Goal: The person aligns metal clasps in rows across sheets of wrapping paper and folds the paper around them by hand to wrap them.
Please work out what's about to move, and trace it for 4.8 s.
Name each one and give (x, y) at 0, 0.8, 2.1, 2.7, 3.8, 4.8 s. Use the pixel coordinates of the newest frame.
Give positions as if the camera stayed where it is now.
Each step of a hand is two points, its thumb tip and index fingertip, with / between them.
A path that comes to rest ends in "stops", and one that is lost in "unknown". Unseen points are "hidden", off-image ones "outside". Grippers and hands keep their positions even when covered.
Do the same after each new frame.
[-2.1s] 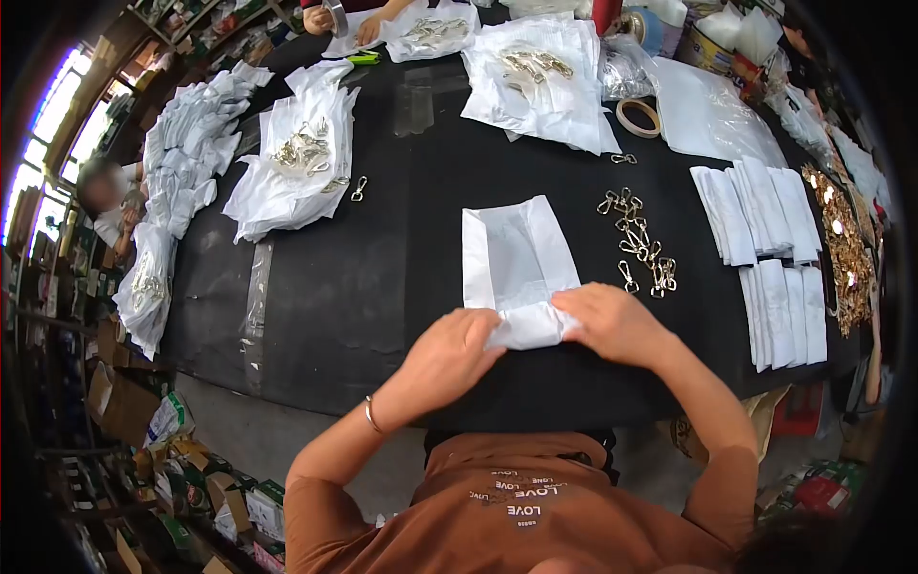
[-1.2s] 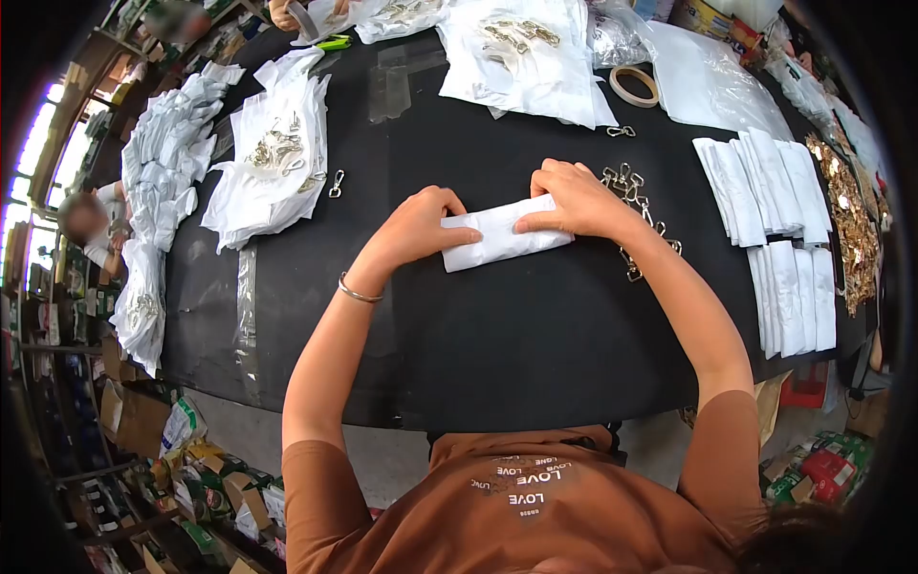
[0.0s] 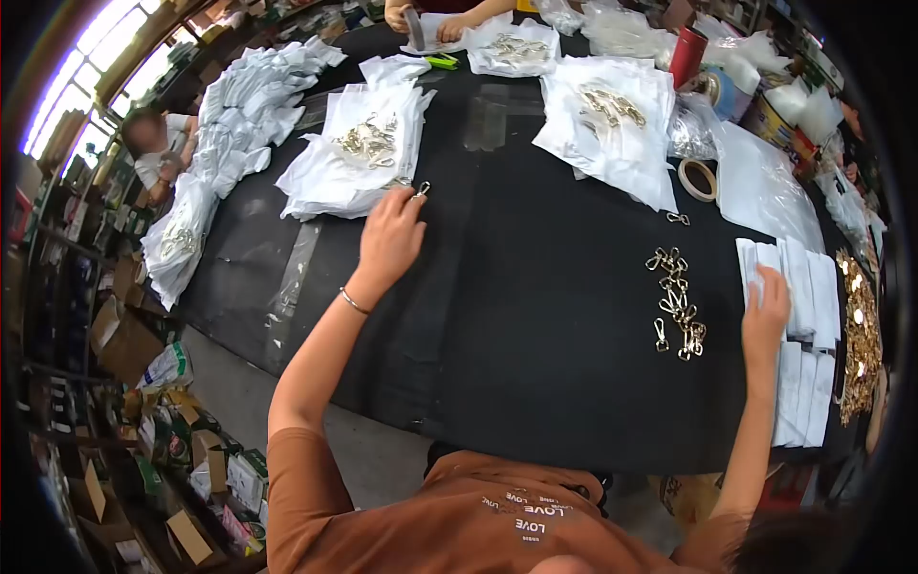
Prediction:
stack of paper sheets with clasps: (359, 148) (355, 145) (473, 171) (508, 204) stops
white wrapping paper sheet: hidden hidden (479, 176) (489, 174) (502, 185) (536, 221)
translucent wrapping sheet: hidden hidden hidden hidden (502, 161) (534, 194)
metal clasp: (422, 191) (428, 197) (568, 204) stops
left hand: (418, 226)/(427, 199) (371, 197)/(377, 177) (469, 274)/(469, 228) (485, 270)/(491, 249) (465, 282)/(472, 269) (473, 320)/(477, 309)
right hand: (753, 290)/(757, 269) (433, 192)/(434, 188) (539, 255)/(540, 239) (555, 258)/(556, 253) (573, 289)/(577, 282) (612, 331)/(613, 331)

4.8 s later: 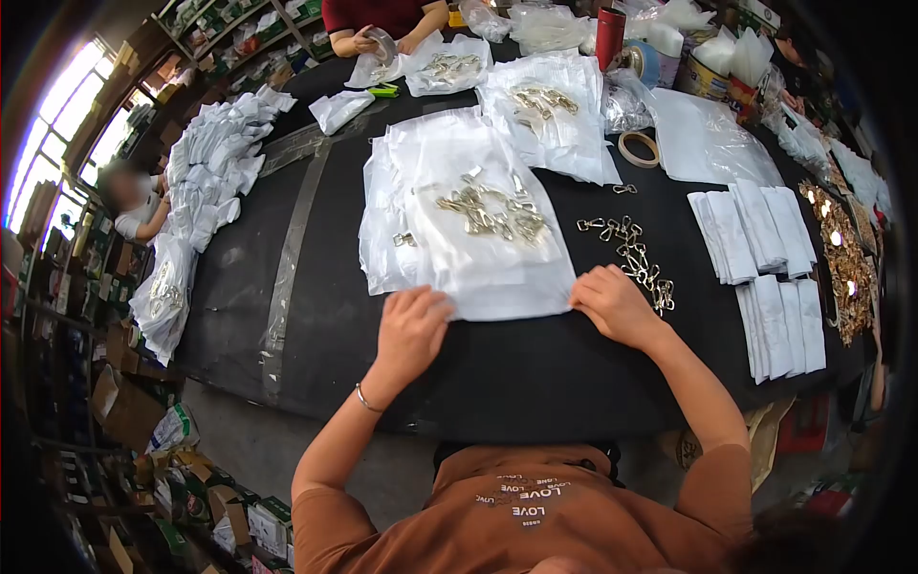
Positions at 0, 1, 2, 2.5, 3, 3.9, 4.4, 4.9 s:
white wrapping paper sheet: (485, 218) (544, 305) (544, 320) stops
translucent wrapping sheet: (478, 194) (533, 235) (653, 177) (645, 202) stops
metal clasp: hidden hidden hidden hidden hidden hidden (576, 340) (577, 364)
left hand: (444, 319)/(446, 308) (565, 450)/(595, 403) (539, 334)/(541, 278) (546, 288)/(540, 234) (527, 306)/(530, 262) (531, 344)/(534, 331) (530, 372)/(533, 359) (499, 296)/(502, 281)
right hand: (577, 303)/(578, 303) (556, 233)/(566, 232) (695, 161)/(702, 159) (533, 307)/(544, 249) (532, 332)/(540, 271) (562, 323)/(567, 319) (578, 351)/(582, 345) (553, 296)/(550, 290)

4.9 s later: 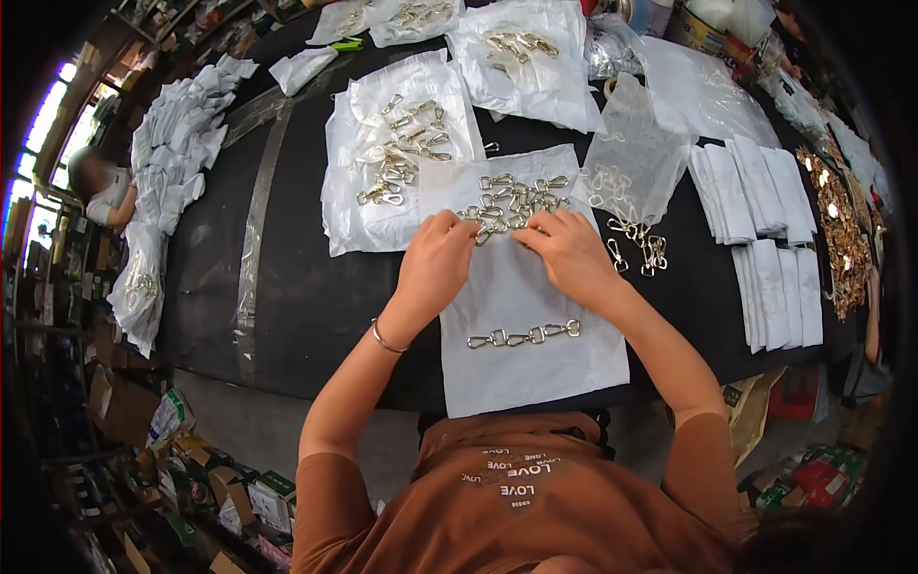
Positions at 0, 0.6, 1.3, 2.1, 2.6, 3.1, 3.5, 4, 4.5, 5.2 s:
translucent wrapping sheet: (634, 151) (634, 151) (634, 151) (634, 151) (634, 151) (634, 151) (641, 150) (604, 242) (542, 315) (534, 321)
metal clasp: hidden (500, 270) (523, 295) (523, 295) (523, 295) (523, 295) (523, 295) hidden hidden hidden
metal clasp: hidden (528, 280) (560, 291) (560, 291) (560, 291) (560, 291) (560, 291) hidden hidden hidden
left hand: (473, 255)/(476, 239) (499, 283)/(499, 267) (503, 257)/(501, 244) (510, 261)/(509, 248) (502, 270)/(499, 257) (477, 240)/(479, 231) (516, 234)/(523, 222) (558, 258)/(576, 217) (478, 356)/(491, 299) (468, 358)/(477, 302)
right hand: (534, 253)/(530, 247) (536, 279)/(538, 272) (550, 234)/(555, 229) (573, 246)/(561, 237) (564, 262)/(560, 257) (560, 225)/(554, 215) (606, 190)/(609, 188) (567, 318)/(565, 318) (570, 194)/(577, 198) (588, 204)/(592, 201)

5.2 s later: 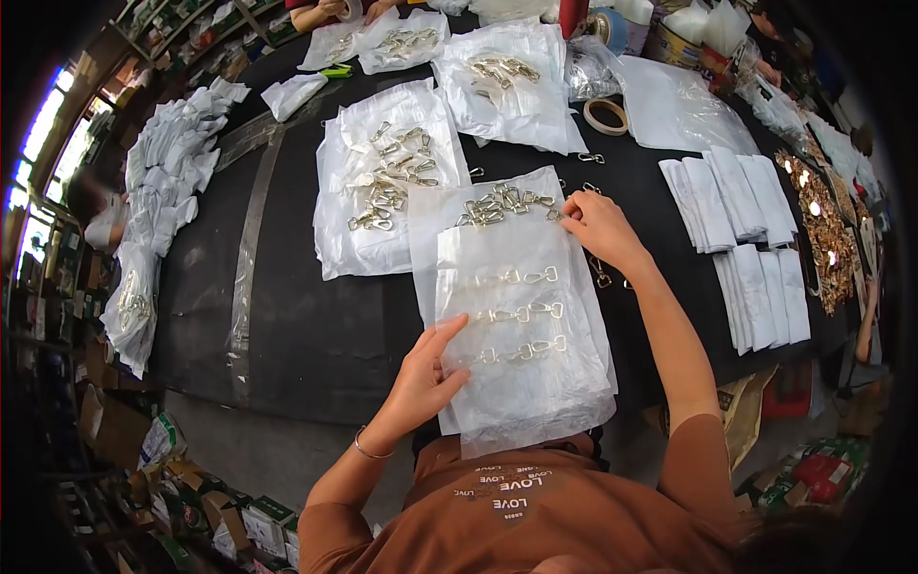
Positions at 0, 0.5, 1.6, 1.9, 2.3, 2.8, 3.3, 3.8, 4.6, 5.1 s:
metal clasp: hidden hidden (441, 223) (477, 285) (470, 299) stops
metal clasp: hidden hidden hidden hidden hidden (466, 224) (475, 340) stops
metal clasp: hidden hidden hidden hidden hidden (522, 210) (514, 330) stops
metal clasp: hidden hidden hidden hidden hidden hidden hidden (480, 207) (482, 368) (479, 368)
metal clasp: hidden hidden hidden hidden hidden hidden hidden (516, 227) (553, 324) (553, 324)
left hand: (460, 376)/(467, 321) (460, 382)/(462, 327) (430, 234)/(433, 221) (447, 280)/(456, 267) (471, 247)/(467, 239) (458, 235)/(460, 228) (461, 304)/(463, 298) (467, 217)/(466, 214) (477, 352)/(477, 340) (503, 187)/(504, 180)
right hand: (570, 223)/(574, 220) (563, 255)/(564, 252) (516, 291)/(520, 291) (520, 292)/(522, 291) (523, 228)/(522, 225) (539, 214)/(543, 214) (522, 282)/(525, 277) (534, 225)/(538, 226) (595, 285)/(592, 281) (613, 276)/(617, 278)

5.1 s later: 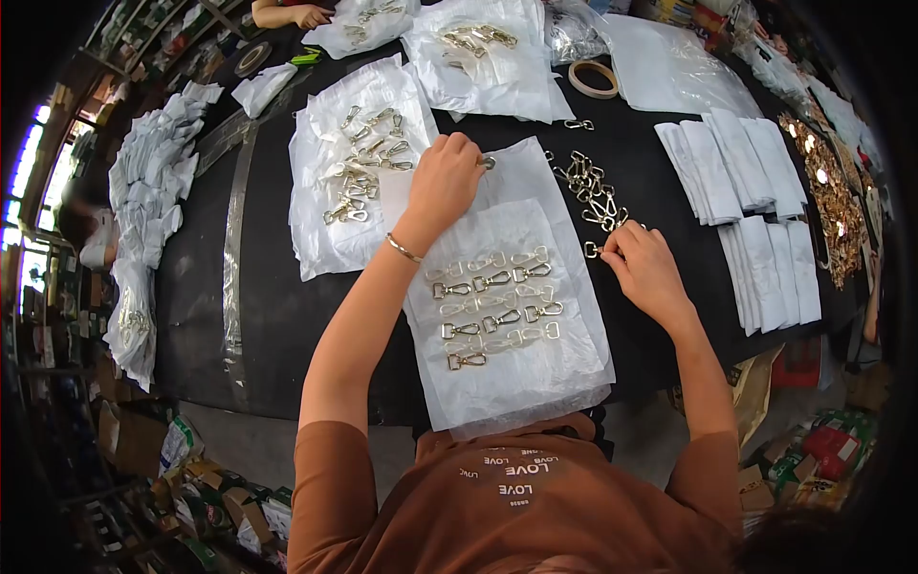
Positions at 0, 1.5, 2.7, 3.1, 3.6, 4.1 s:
white wrapping paper sheet: (498, 283) (483, 262) (471, 234) (484, 268) (463, 286) (468, 283)
translucent wrapping sheet: (506, 317) (487, 284) (476, 234) (488, 276) hidden hidden
left hand: (482, 164)/(483, 157) (535, 458)/(555, 402) (420, 267)/(409, 282) (480, 335)/(487, 311) (523, 252)/(518, 230) (439, 353)/(421, 343)
right hand: (608, 255)/(612, 258) (584, 324)/(586, 319) (546, 242)/(552, 244) (573, 277)/(589, 277) (540, 327)/(540, 313) (471, 298)/(453, 262)

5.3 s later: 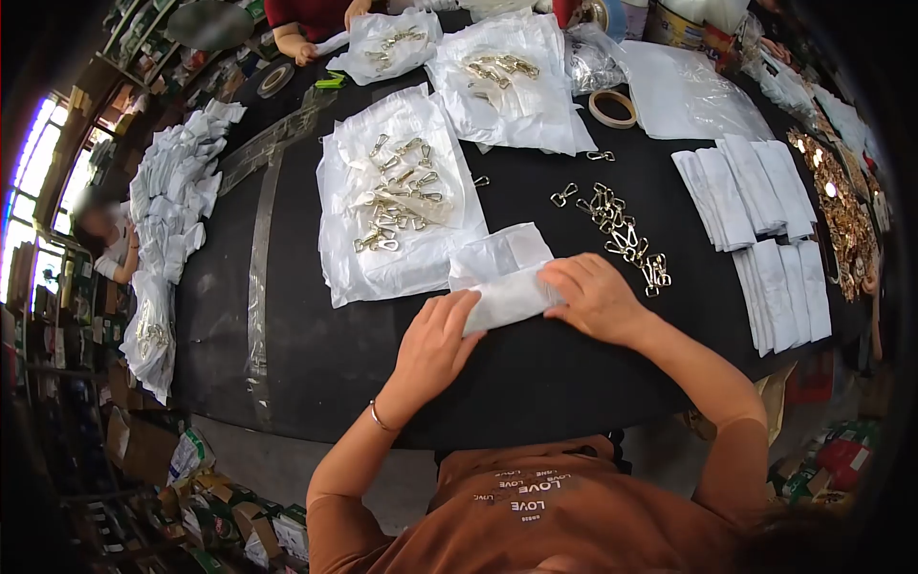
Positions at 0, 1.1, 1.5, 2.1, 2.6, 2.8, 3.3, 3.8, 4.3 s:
white wrapping paper sheet: (506, 284) (733, 185) (751, 184) (759, 190) stops
white wrapping paper sheet: (400, 194) (405, 197) (408, 198) (519, 290) (521, 296) stops
translucent wrapping sheet: hidden hidden hidden (508, 227) (527, 237) (554, 219) (631, 147) (636, 159) (636, 159)
left hand: (481, 327)/(481, 299) (458, 289)/(458, 271) (476, 275)/(476, 268) (603, 389)/(609, 370) (556, 447)/(576, 393) (559, 454)/(579, 400) (505, 303)/(493, 249) (534, 347)/(518, 272) (554, 355)/(543, 281)
right hand: (544, 302)/(548, 284) (723, 184)/(737, 181) (732, 189)/(734, 170) (571, 232)/(582, 221) (542, 188)/(545, 180) (566, 150)/(562, 140) (673, 116)/(680, 94) (520, 321)/(533, 249) (525, 242)/(527, 199)

